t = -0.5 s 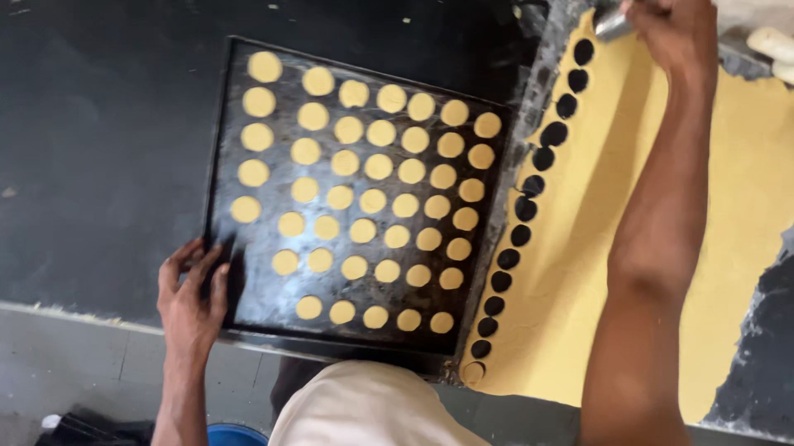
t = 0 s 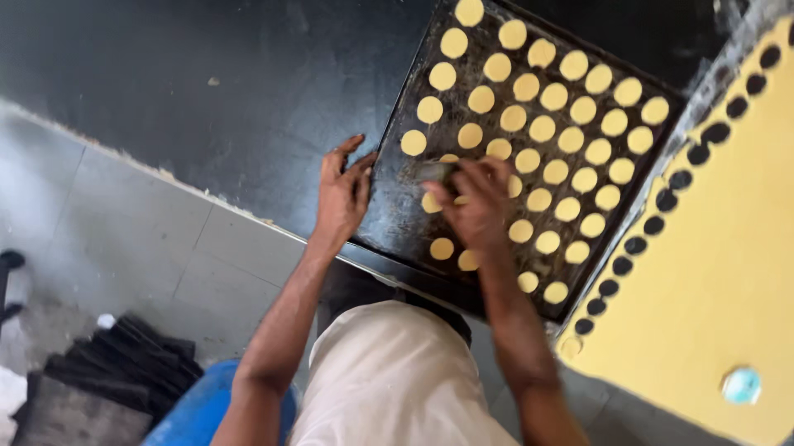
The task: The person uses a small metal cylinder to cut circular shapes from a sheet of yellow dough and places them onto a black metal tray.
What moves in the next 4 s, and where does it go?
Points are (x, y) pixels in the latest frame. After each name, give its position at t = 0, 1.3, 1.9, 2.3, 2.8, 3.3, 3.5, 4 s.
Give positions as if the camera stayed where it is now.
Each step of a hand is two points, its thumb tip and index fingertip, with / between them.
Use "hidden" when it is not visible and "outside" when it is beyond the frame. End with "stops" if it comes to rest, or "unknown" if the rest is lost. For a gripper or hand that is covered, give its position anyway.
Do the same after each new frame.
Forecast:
small metal cylinder cutter: (438, 173) (612, 333) (445, 225) (547, 298) (616, 303) (539, 261) (435, 223) (551, 280)
left hand: (368, 176)/(374, 157) (436, 190)/(445, 177) (412, 212)/(438, 197) (422, 226)/(438, 202) (431, 202)/(440, 180) (388, 206)/(394, 192) (392, 188)/(403, 175) (405, 189)/(388, 149)
right hand: (421, 185)/(447, 179) (622, 336)/(619, 334) (444, 237)/(466, 235) (560, 304)/(565, 304) (618, 317)/(617, 311) (533, 268)/(553, 271) (421, 229)/(448, 226) (558, 289)/(552, 283)

